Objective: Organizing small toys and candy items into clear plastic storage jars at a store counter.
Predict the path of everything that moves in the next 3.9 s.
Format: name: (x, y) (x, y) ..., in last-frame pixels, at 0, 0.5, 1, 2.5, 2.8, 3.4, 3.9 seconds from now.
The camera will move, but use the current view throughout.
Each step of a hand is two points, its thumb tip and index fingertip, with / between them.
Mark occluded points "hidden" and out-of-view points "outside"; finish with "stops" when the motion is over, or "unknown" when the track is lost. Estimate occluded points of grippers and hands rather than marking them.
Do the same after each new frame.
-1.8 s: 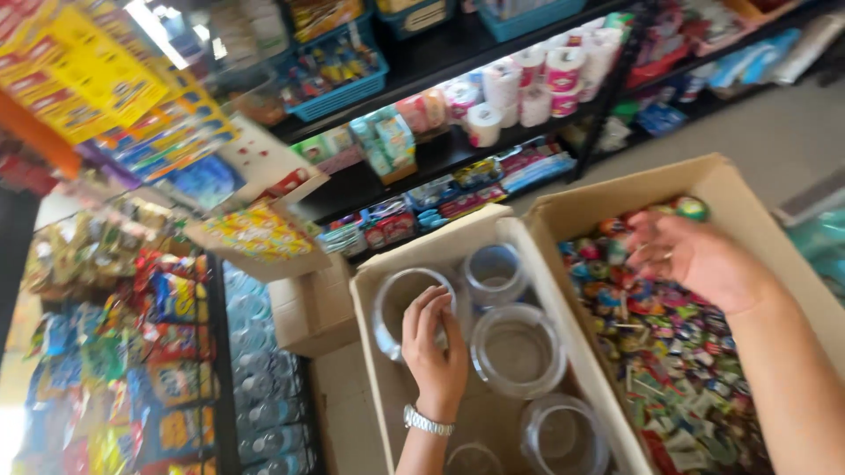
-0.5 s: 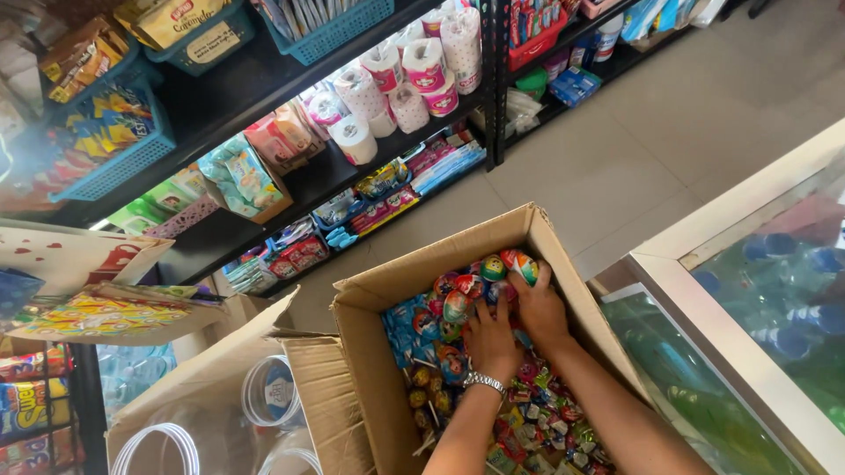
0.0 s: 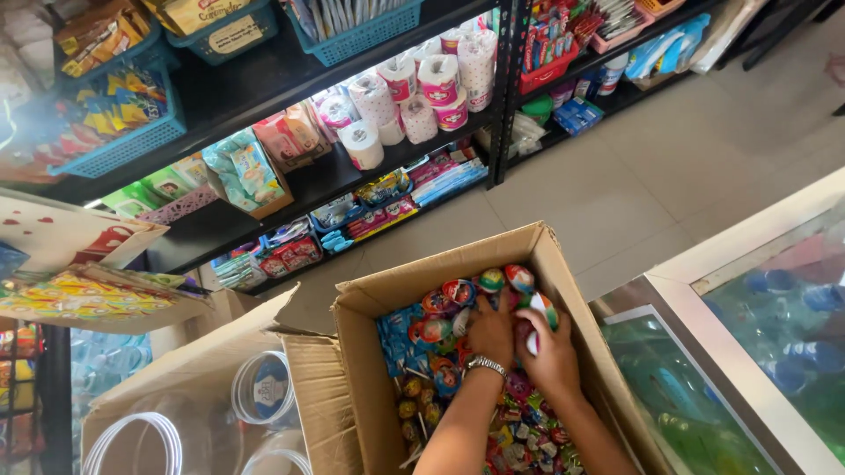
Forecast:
pink and white toy egg: (462, 322) (475, 338) outside hidden hidden hidden hidden
green, orange and white toy egg: (543, 311) (513, 380) outside outside (112, 455) hidden hidden
white-backed toy egg: (533, 343) (530, 420) outside outside outside outside outside
left hand: (500, 319)/(503, 289) (489, 336)/(474, 327) outside outside/(164, 455) outside outside outside
right hand: (521, 339)/(522, 310) (506, 421)/(504, 372) outside outside outside (175, 468)/(186, 459) outside/(78, 469)

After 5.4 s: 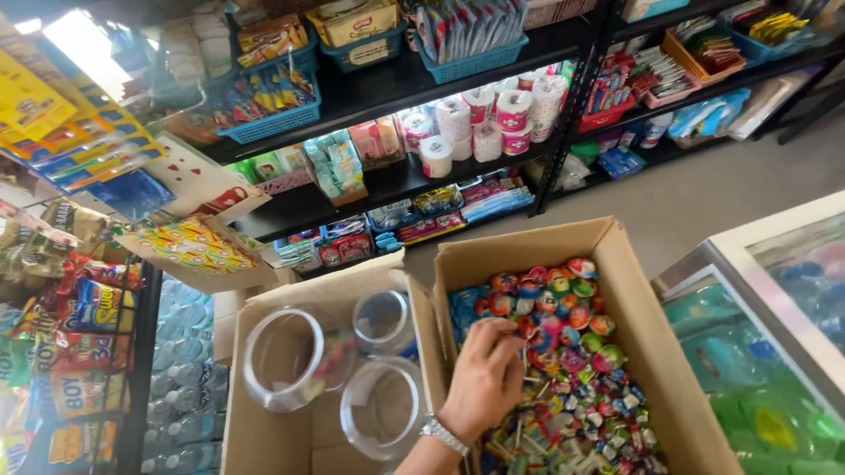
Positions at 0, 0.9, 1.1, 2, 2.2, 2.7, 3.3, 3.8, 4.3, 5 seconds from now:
orange and white toy egg: hidden hidden hidden (538, 331) (519, 368) (441, 407) (279, 366) hidden hidden hidden
red, blue and white toy egg: hidden hidden hidden (531, 295) (509, 323) (383, 387) (245, 439) (250, 413) (291, 359) hidden
white printed toy egg: hidden hidden hidden hidden hidden (399, 430) outside (242, 470) (258, 424) (262, 388)
left hand: (513, 357)/(519, 342) (508, 337)/(499, 324) (508, 335)/(499, 323) (499, 301)/(532, 293) (477, 311)/(509, 300) (331, 387)/(378, 361) (213, 449)/(238, 411) (216, 428)/(237, 387) (215, 396)/(246, 371) (174, 405)/(218, 370)
right hand: outside/(494, 464) (533, 296)/(542, 264) (534, 290)/(544, 262) (514, 332)/(518, 306) (487, 375)/(498, 326) (424, 406)/(412, 370) (286, 350)/(292, 337) (244, 403)/(252, 382) (317, 340)/(302, 363) (286, 382)/(284, 374)

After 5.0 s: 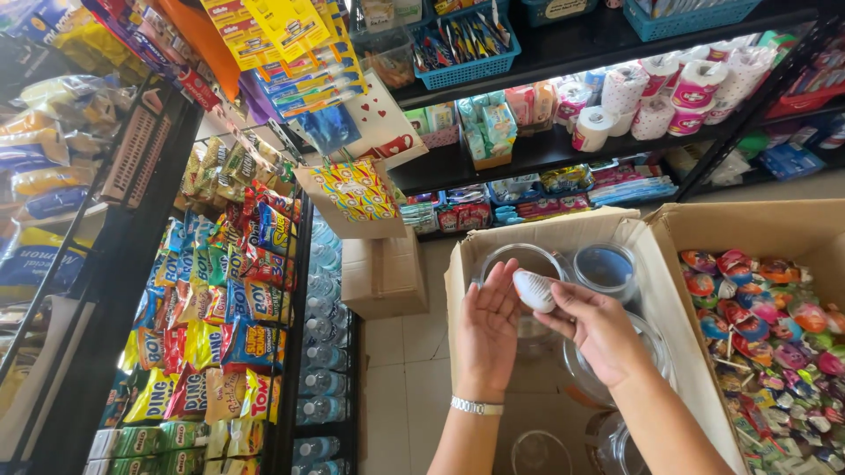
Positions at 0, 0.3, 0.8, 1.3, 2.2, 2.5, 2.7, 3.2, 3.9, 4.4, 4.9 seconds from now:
white printed toy egg: (533, 290) (521, 277) hidden hidden hidden hidden hidden hidden hidden hidden hidden
red and blue toy egg: hidden hidden hidden hidden (762, 300) (815, 294) outside (782, 370) (544, 289) hidden hidden
blue and white toy egg: hidden hidden hidden hidden hidden hidden (806, 299) (750, 292) (489, 327) (495, 323) (515, 270)
pink and blue toy egg: hidden hidden hidden hidden hidden hidden hidden hidden (493, 373) (489, 372) (478, 355)
left hand: (471, 286)/(503, 265) (474, 298)/(481, 272) (654, 293)/(664, 291) outside/(838, 331) (773, 347)/(767, 348) (754, 310)/(759, 314) (756, 298)/(791, 300) (694, 294)/(720, 270) (471, 327)/(493, 326) (475, 329)/(495, 323) (454, 325)/(476, 317)
right hand: (561, 289)/(545, 284) (563, 283)/(546, 277) (761, 291)/(774, 276) (721, 323)/(739, 284) (750, 317)/(772, 279) (787, 305)/(809, 270) (833, 327)/(842, 270) (722, 376)/(748, 302) (533, 303)/(528, 284) (493, 348)/(491, 312) (527, 286)/(538, 252)

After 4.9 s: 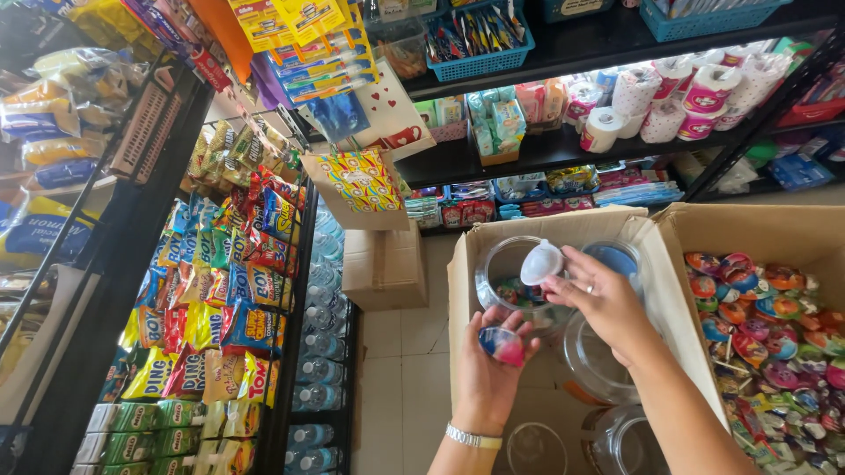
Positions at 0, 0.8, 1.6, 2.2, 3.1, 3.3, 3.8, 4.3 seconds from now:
pink and blue toy egg: (500, 346) (542, 285) hidden hidden hidden hidden hidden hidden
red and white toy egg: hidden hidden hidden hidden outside outside (836, 363) outside
orange and white toy egg: hidden hidden hidden hidden outside outside (823, 379) (843, 389)
left hand: (478, 316)/(499, 309) (493, 320)/(528, 304) (698, 323)/(724, 325) (752, 331)/(757, 331) (723, 324)/(730, 312) (719, 330)/(725, 314) (725, 333)/(713, 307) (707, 320)/(710, 294)
right hand: (554, 279)/(564, 248) (547, 291)/(539, 282) (793, 352)/(808, 330) (740, 330)/(751, 297) outside/(842, 323) outside (823, 358)/(826, 350) (838, 363)/(838, 355)

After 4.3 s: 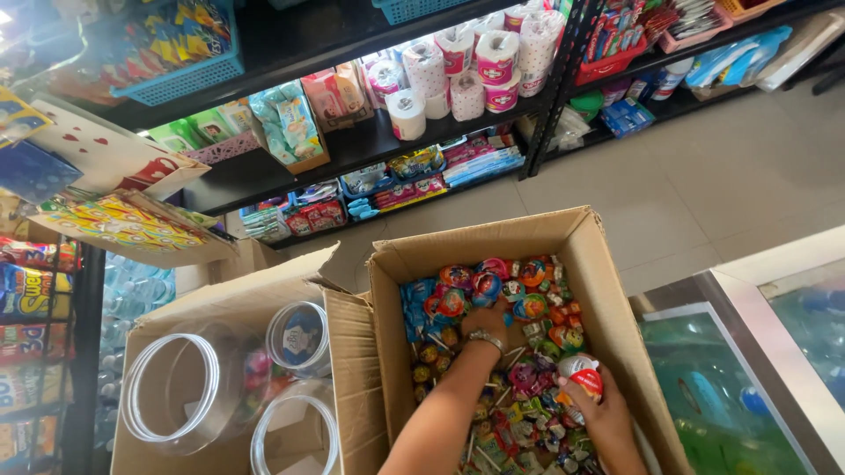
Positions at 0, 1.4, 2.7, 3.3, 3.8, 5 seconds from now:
red and white toy egg: (580, 377) (100, 427) (33, 467) (82, 426) hidden hidden
orange and white toy egg: (572, 406) (127, 465) (53, 443) (101, 411) (132, 390) hidden
orange toy egg with white printed back: hidden outside (63, 463) (65, 459) (72, 457) (136, 397)
left hand: (494, 324)/(499, 293) outside/(63, 448) outside/(98, 425) outside/(101, 425) outside/(106, 427) outside/(94, 466)
right hand: (563, 380)/(577, 361) (108, 418)/(118, 407) (87, 452)/outside (66, 432)/(87, 391) (104, 414)/(131, 353) (128, 377)/(146, 387)

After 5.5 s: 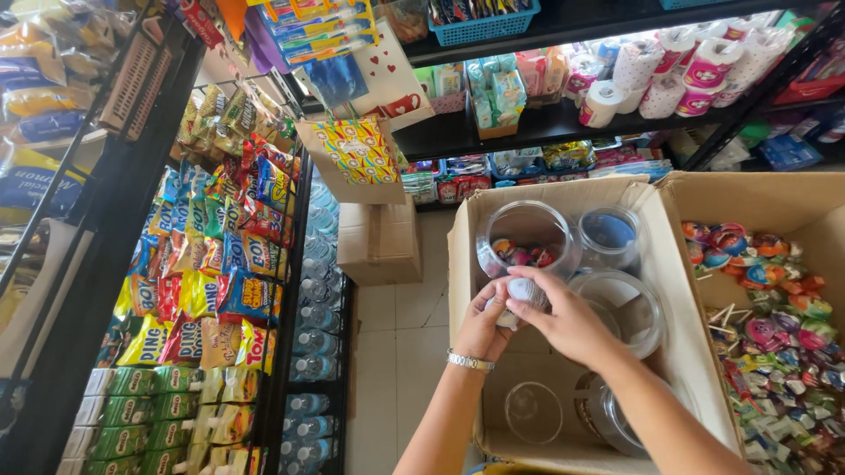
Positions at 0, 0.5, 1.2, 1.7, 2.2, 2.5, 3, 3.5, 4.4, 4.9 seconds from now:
red and blue toy egg with white back: (524, 293) (571, 269) hidden hidden hidden hidden hidden hidden hidden hidden
blue and orange toy egg with white back: (506, 317) (500, 310) (510, 309) (541, 283) (555, 240) hidden hidden hidden hidden hidden
green and purple toy egg: hidden hidden hidden hidden hidden hidden hidden hidden (799, 297) (781, 300)
left hand: (498, 287)/(513, 279) (481, 282)/(512, 269) (467, 277)/(518, 268) (478, 277)/(531, 278) (465, 283)/(508, 274) (515, 288)/(542, 277) outside (795, 360)/(770, 344) (766, 302)/(788, 327) (741, 291)/(789, 303)
right hand: (513, 304)/(514, 272) (591, 248)/(551, 258) (503, 326)/(504, 292) (563, 277)/(546, 277) (590, 273)/(581, 229) (809, 309)/(788, 299) (756, 342)/(774, 301) (752, 343)/(740, 307) (794, 355)/(783, 302) (813, 361)/(788, 287)

